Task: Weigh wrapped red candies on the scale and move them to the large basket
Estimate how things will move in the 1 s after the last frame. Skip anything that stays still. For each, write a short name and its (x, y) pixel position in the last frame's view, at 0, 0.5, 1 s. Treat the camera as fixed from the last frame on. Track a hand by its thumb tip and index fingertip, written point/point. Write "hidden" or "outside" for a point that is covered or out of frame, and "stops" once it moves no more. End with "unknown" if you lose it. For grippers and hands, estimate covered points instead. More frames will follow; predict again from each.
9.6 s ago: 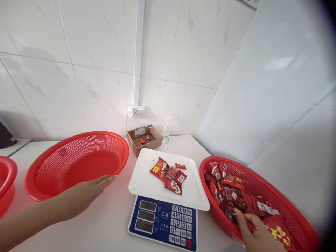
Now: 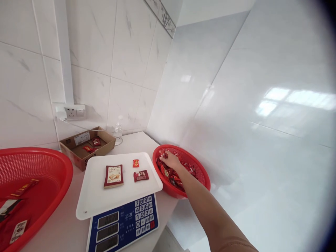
red candy packet with white edges: (164, 155) (158, 152) (126, 172)
right hand: (161, 157)/(164, 152) (164, 154)/(159, 145) (138, 181)/(134, 171)

